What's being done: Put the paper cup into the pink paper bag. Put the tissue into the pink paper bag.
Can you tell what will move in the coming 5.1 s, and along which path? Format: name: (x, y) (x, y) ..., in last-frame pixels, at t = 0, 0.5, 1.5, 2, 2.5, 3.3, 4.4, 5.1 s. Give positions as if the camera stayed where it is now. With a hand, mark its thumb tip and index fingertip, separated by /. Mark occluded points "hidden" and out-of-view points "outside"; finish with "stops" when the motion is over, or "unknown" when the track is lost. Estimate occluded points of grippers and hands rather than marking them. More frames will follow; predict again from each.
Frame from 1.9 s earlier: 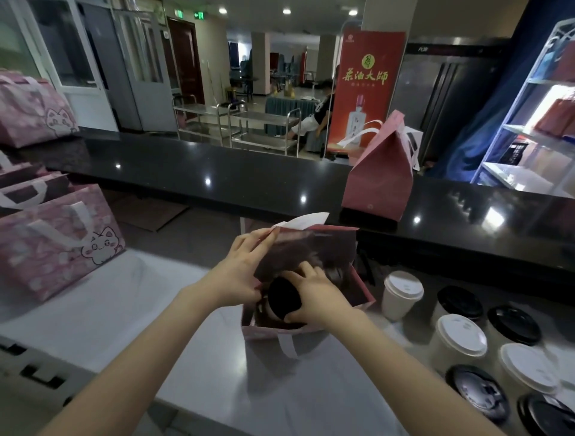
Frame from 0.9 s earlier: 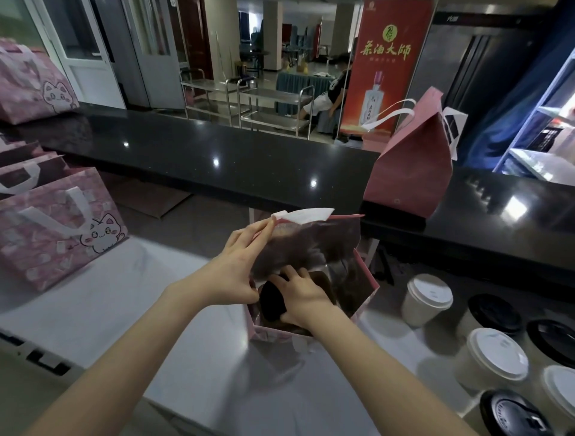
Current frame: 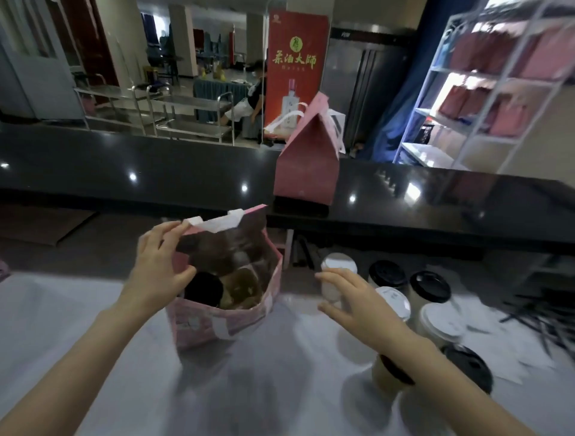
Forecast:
paper cup with black lid: (393, 374) (404, 372) (255, 290) (238, 284) (235, 282) (230, 267) hidden hidden
pink cat-print bag with white handles: (225, 283) (225, 291) (222, 296) (220, 284) (215, 276) (214, 274) (191, 301) (191, 301)
left hand: (192, 268)/(187, 225) (195, 290)/(195, 249) (182, 290)/(193, 241) (182, 283)/(186, 227) (182, 274)/(189, 221) (191, 247)/(180, 213) (455, 299)/(462, 291) (476, 320)/(473, 296)
right hand: (318, 304)/(315, 272) (415, 387)/(387, 337) (262, 307)/(247, 249) (249, 295)/(236, 257) (246, 276)/(232, 259) (249, 295)/(255, 285) (499, 305)/(487, 297) (488, 321)/(487, 304)

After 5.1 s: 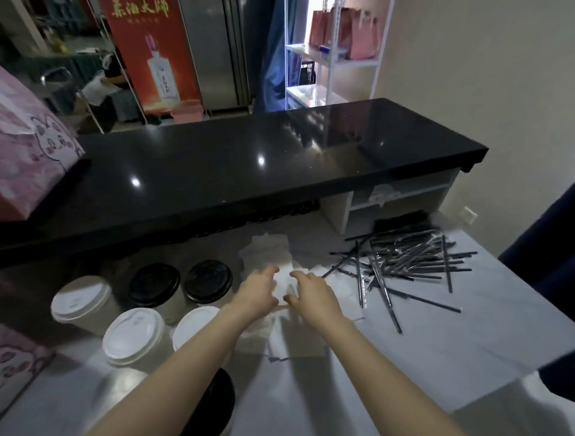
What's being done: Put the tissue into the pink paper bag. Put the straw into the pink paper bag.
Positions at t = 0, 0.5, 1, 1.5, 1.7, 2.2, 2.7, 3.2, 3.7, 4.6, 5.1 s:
pink cat-print bag with white handles: (18, 367) (18, 367) (18, 367) (18, 367) (18, 367) (18, 367) (18, 367) (18, 367) outside outside outside
white tissue: (283, 283) (286, 282) (303, 300) (302, 305) (300, 302) (275, 292) (263, 285) (20, 320) outside outside outside
left hand: (275, 297)/(277, 266) (267, 282)/(269, 252) (272, 285)/(274, 254) (276, 274)/(289, 252) (276, 274)/(288, 258) (266, 263)/(268, 258) (254, 246)/(257, 239) (13, 314)/outside outside outside outside
right hand: (286, 294)/(292, 270) (303, 294)/(294, 285) (325, 306)/(316, 294) (315, 298)/(311, 295) (314, 298)/(311, 294) (296, 294)/(295, 292) (275, 273)/(270, 266) (62, 287)/(46, 279) outside outside outside

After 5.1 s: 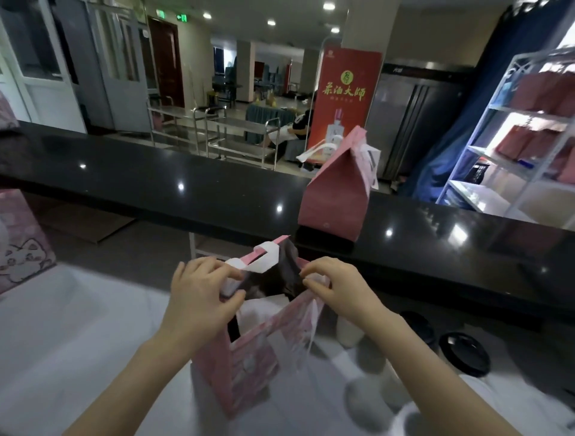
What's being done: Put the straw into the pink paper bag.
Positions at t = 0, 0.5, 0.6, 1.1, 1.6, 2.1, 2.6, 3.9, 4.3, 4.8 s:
pink cat-print bag with white handles: (259, 331) (355, 346) (355, 346) hidden hidden hidden hidden (271, 340) (248, 335) (238, 326)
wrapped black straws: hidden hidden hidden outside outside outside outside (286, 260) (243, 294) (253, 302)
left hand: (244, 291)/(243, 280) (486, 343)/(493, 337) (542, 372)/(548, 368) outside outside outside outside (242, 296)/(233, 290) (225, 335)/(220, 257) (204, 328)/(216, 250)
right hand: (304, 281)/(299, 275) (535, 370)/(520, 362) outside/(567, 390) outside outside outside outside (311, 282)/(307, 273) (262, 278)/(254, 278) (266, 297)/(256, 283)

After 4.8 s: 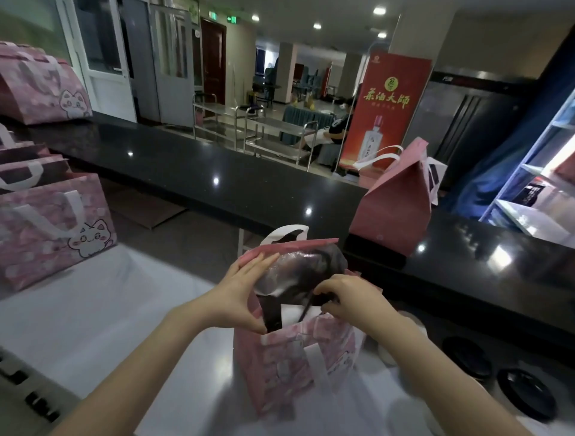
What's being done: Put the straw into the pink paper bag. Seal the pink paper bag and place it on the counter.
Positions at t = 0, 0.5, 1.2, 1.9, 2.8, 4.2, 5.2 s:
pink cat-print bag with white handles: (298, 331) (293, 337) (304, 323) (273, 297) (276, 314) (281, 319) (280, 327)
wrapped black straws: (307, 307) (295, 310) hidden hidden hidden hidden hidden
left hand: (263, 327)/(280, 252) (269, 292)/(273, 254) (264, 300)/(275, 245) (262, 265)/(262, 258) (253, 275)/(259, 270) (290, 279)/(289, 274) (239, 283)/(243, 281)
right hand: (320, 304)/(311, 288) (336, 348)/(327, 296) (346, 304)/(327, 246) (333, 294)/(332, 279) (334, 302)/(335, 292) (314, 283)/(310, 280) (340, 285)/(337, 274)

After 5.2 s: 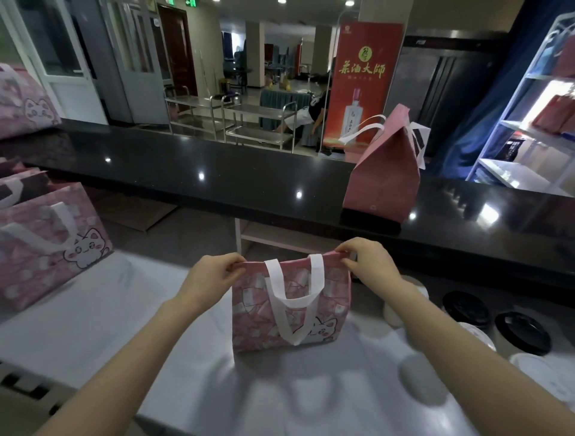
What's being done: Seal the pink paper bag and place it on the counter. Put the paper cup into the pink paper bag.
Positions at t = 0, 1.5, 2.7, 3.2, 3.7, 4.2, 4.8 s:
pink cat-print bag with white handles: (290, 303) (243, 296) (313, 168) (314, 160) stops
pink cat-print bag with white handles: (49, 243) (49, 243) (49, 243) (49, 243) (49, 243) (71, 253) (126, 262)
left hand: (243, 269)/(247, 266) (216, 377)/(202, 299) (284, 198)/(289, 152) (276, 193)/(273, 152) (86, 212)/(94, 204) outside (41, 236)/(41, 243)
right hand: (341, 258)/(337, 248) (239, 362)/(247, 302) (322, 203)/(328, 154) (317, 196)/(328, 157) (121, 216)/(118, 202) (19, 219)/(4, 195) (111, 242)/(104, 236)

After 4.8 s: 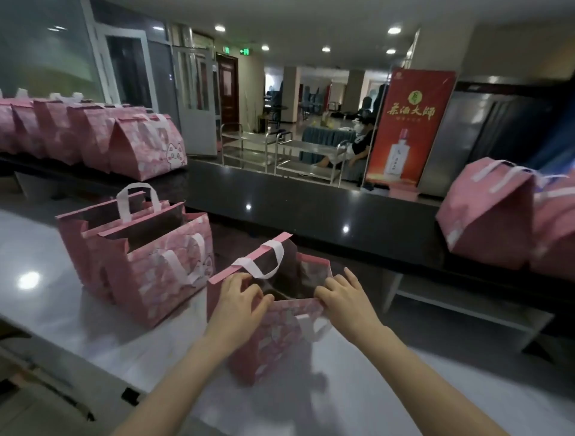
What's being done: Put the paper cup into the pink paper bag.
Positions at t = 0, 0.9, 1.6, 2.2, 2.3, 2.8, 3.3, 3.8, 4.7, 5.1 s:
pink cat-print bag with white handles: (270, 310) (454, 361) (459, 366) (437, 354) (437, 352) (449, 360) (467, 368) (479, 371) (467, 370) (465, 369)
paper cup with white lid: outside outside outside outside outside outside (573, 405) (529, 388) (500, 374) (486, 371)
left hand: (269, 295)/(261, 301) outside/(553, 346) (529, 324)/(522, 305) outside/(564, 323) outside/(573, 329) outside outside outside outside/(523, 332) (571, 418)/(511, 329)
right hand: (322, 303)/(312, 295) outside outside outside outside outside outside/(573, 374) (556, 418)/(530, 361) (521, 391)/(498, 344) (504, 384)/(479, 343)

